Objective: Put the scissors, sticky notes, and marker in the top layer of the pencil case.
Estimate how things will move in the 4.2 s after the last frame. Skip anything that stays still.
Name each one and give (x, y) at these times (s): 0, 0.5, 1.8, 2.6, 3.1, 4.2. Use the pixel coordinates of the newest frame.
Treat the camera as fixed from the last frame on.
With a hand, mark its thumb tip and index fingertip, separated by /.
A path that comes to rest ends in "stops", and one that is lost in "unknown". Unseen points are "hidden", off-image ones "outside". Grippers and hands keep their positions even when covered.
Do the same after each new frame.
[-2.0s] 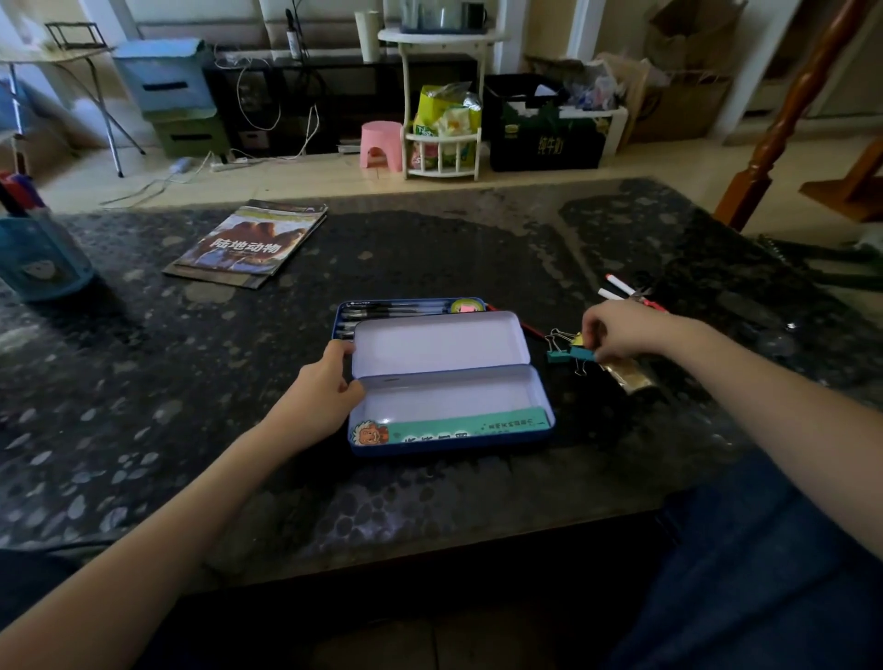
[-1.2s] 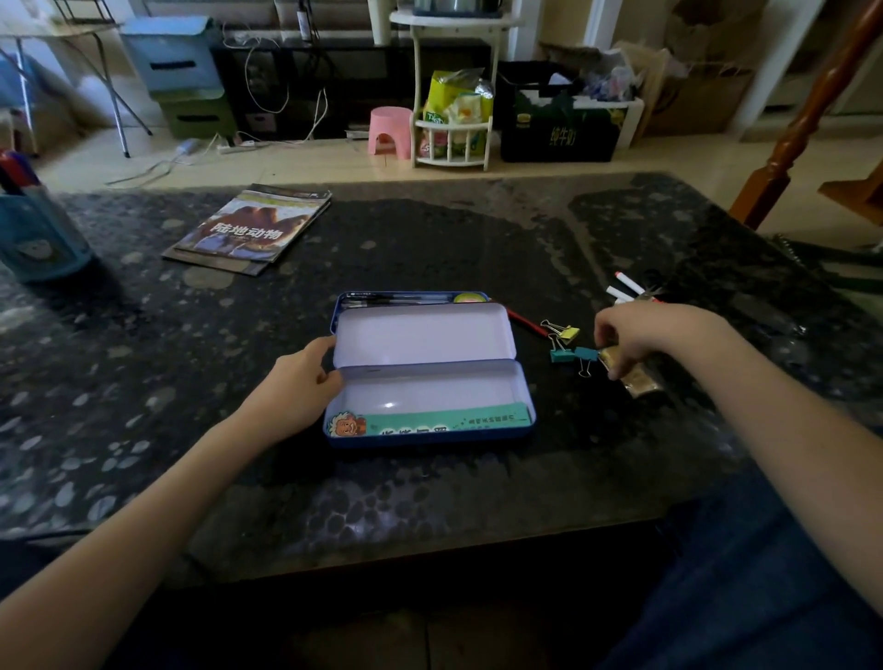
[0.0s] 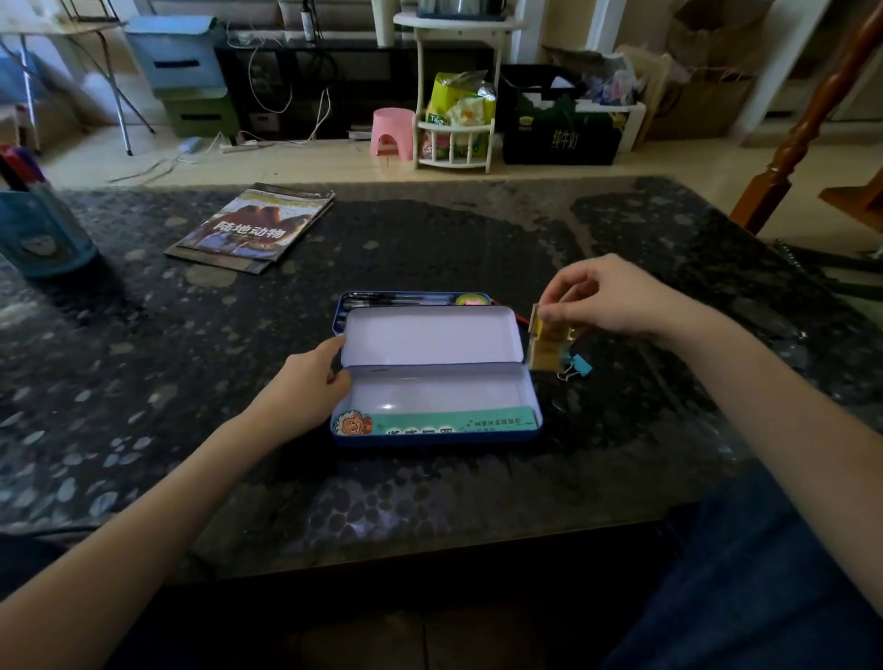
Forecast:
yellow sticky notes pack: (549, 341) (523, 397) (563, 376) (563, 376) (563, 376) (565, 388)
black-handled scissors: (649, 296) (649, 296) hidden (406, 386) (394, 412) (405, 427)
left hand: (353, 365)/(346, 326) (355, 364)/(355, 321) (362, 364)/(358, 323) (366, 362)/(362, 330) (380, 388)/(365, 334) (374, 377)/(365, 330)
right hand: (532, 312)/(537, 309) (499, 366)/(499, 366) (636, 312)/(620, 299) (448, 348)/(457, 344) (439, 416)/(451, 408) (547, 376)/(568, 356)

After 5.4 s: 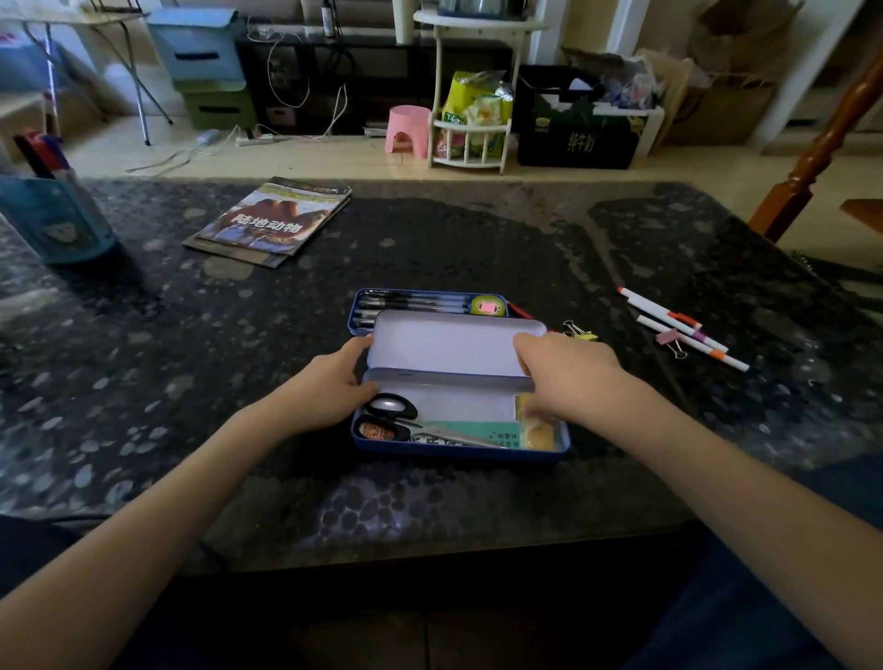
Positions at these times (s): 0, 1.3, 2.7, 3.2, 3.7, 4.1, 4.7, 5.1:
white marker with red cap: (660, 308) (660, 308) (550, 302) (482, 370) (450, 388) (447, 391) (456, 389) (459, 390)
left hand: (384, 381)/(379, 332) (383, 373)/(381, 337) (393, 357)/(392, 344) (396, 377)/(407, 370) (401, 382)/(415, 375) (405, 384)/(418, 379) (411, 390)/(430, 382) (409, 391)/(424, 388)
right hand: (519, 400)/(524, 371) (541, 340)/(530, 347) (534, 303)/(544, 277) (481, 376)/(492, 372) (470, 375)/(473, 378) (461, 386)/(464, 387) (476, 359)/(477, 360) (623, 316)/(613, 289)

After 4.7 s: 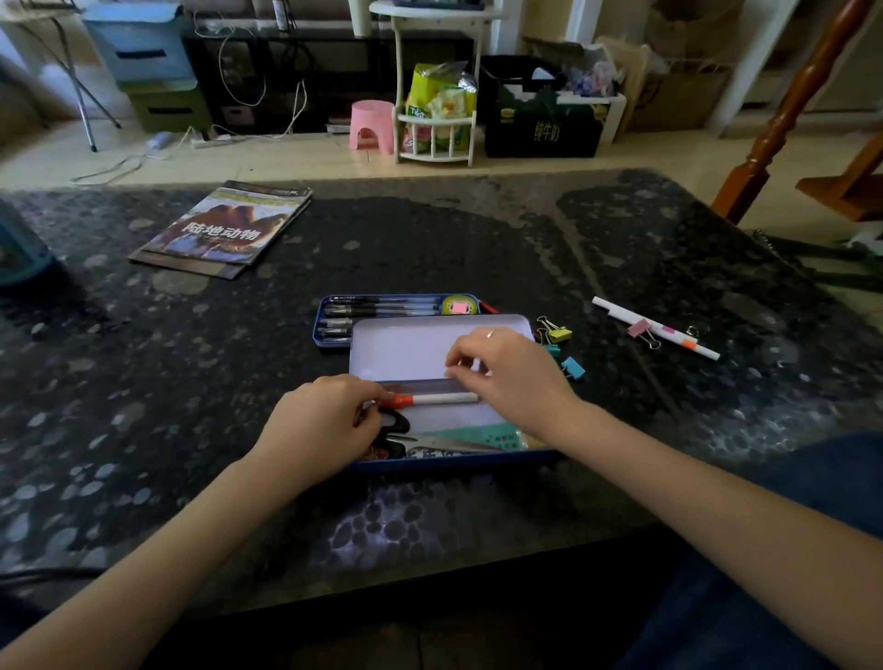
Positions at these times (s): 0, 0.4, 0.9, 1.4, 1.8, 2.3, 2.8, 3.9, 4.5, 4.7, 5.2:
white marker with pink band: (644, 321) (644, 321) (648, 333) (628, 338) (622, 336) (547, 283) (474, 349) (436, 407) (438, 403) (438, 403) (447, 405)
white marker with orange band: (666, 336) (666, 336) (666, 336) (666, 336) (666, 336) (666, 336) (666, 336) (666, 336) (666, 336) (666, 336) (628, 340)
left hand: (382, 402)/(401, 391) (379, 403)/(396, 398) (378, 404)/(392, 406) (379, 401)/(395, 400) (377, 402)/(390, 406) (379, 401)/(394, 398) (374, 399)/(378, 398) (384, 409)/(402, 391) (381, 410)/(387, 407) (383, 409)/(389, 407) (379, 405)/(396, 399)
right hand: (448, 365)/(449, 366) (595, 310)/(583, 282) (616, 322)/(608, 307) (589, 321)/(580, 304) (572, 320)/(569, 312) (543, 283)/(537, 277) (490, 307)/(493, 298) (467, 403)/(478, 401) (472, 389)/(484, 393) (467, 391)/(480, 390) (529, 337)/(533, 338)

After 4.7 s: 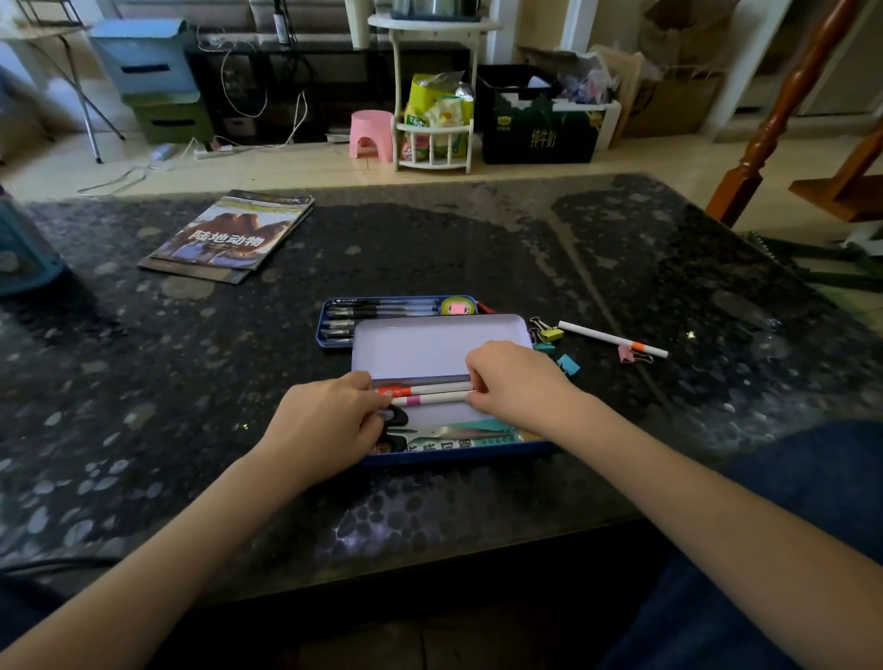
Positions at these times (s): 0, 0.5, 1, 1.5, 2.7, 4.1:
white marker with orange band: (614, 340) (607, 338) (601, 336) (499, 333) (464, 405) (462, 404)
left hand: (384, 405)/(390, 404) (381, 401)/(397, 396) (385, 406)/(401, 397) (373, 398)/(383, 400) (380, 407)/(410, 395) (384, 404)/(410, 392)
right hand: (465, 388)/(478, 386) (525, 335)/(528, 335) (608, 336)/(606, 329) (500, 337)/(495, 332) (505, 395)/(507, 389) (504, 415)/(516, 394)

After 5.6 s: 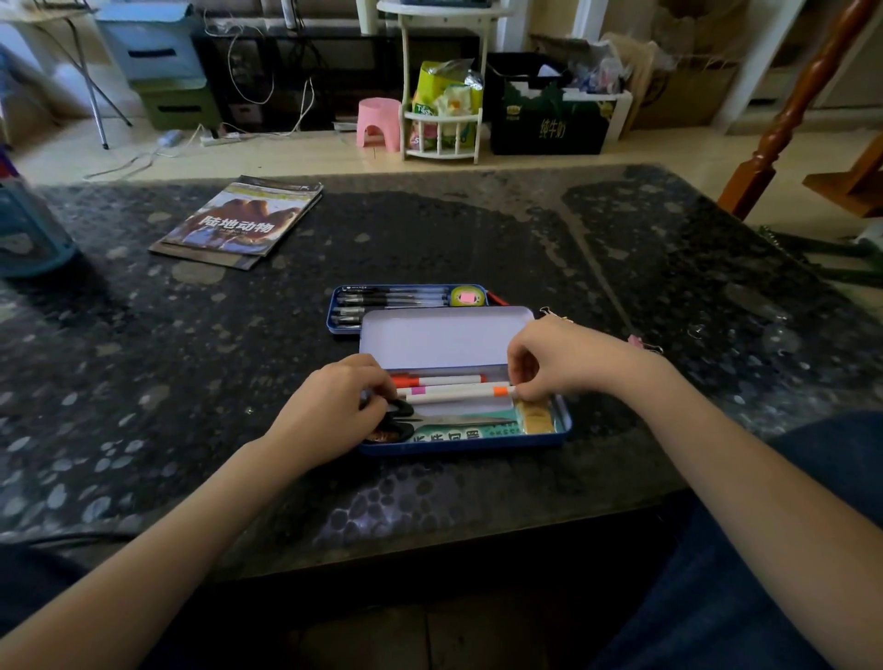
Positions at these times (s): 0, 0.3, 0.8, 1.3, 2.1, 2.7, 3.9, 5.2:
white marker with orange band: (465, 395) (463, 388) (442, 394) (446, 393) (449, 394) (448, 393) (474, 433) (458, 396)
left hand: (380, 396)/(396, 402) (363, 382)/(381, 379) (387, 395)/(393, 393) (399, 398)/(402, 394) (409, 389)/(393, 395) (403, 381)/(392, 386) (422, 433)/(424, 422) (419, 431)/(423, 396)
right hand: (509, 394)/(514, 390) (511, 382)/(512, 378) (488, 394)/(490, 392) (493, 395)/(496, 386) (480, 397)/(488, 395) (473, 408)/(481, 394) (496, 431)/(501, 426) (474, 394)/(479, 388)

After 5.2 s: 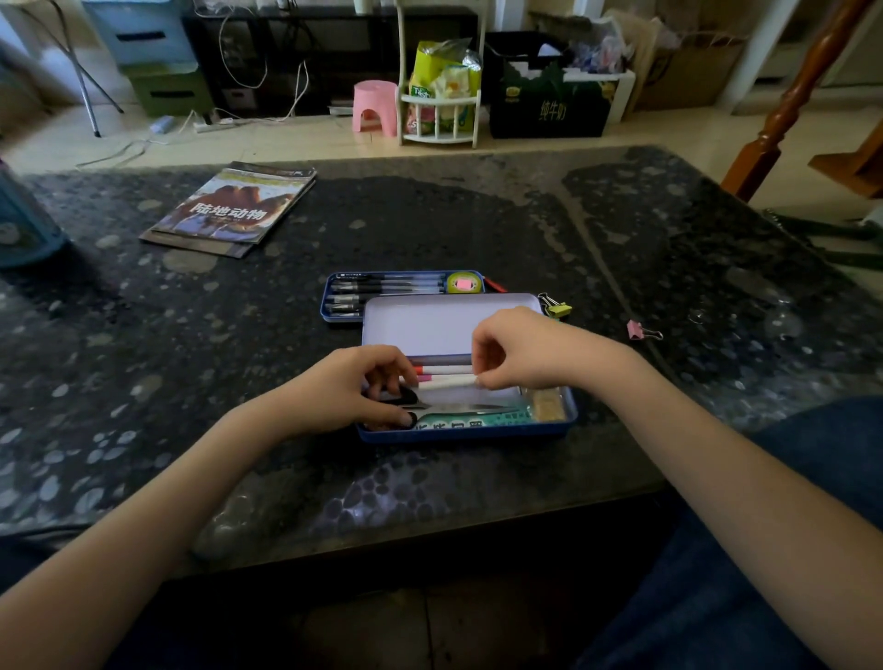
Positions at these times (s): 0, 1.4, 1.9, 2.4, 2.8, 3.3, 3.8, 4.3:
white marker with orange band: (454, 384) (479, 383) (505, 380) (500, 372) (490, 382) stops
left hand: (415, 420)/(418, 384) (416, 390)/(426, 381) (491, 381)/(500, 369) (486, 370)/(492, 358) (484, 376)/(492, 367) (482, 388)/(489, 385) (484, 389)/(492, 384) (497, 385)/(496, 376)
right hand: (471, 381)/(475, 376) (538, 377)/(526, 363) (535, 399)/(532, 367) (537, 408)/(535, 368) (537, 406)/(542, 376) (534, 370)/(545, 364) (510, 377)/(534, 369) (531, 375)/(535, 367)

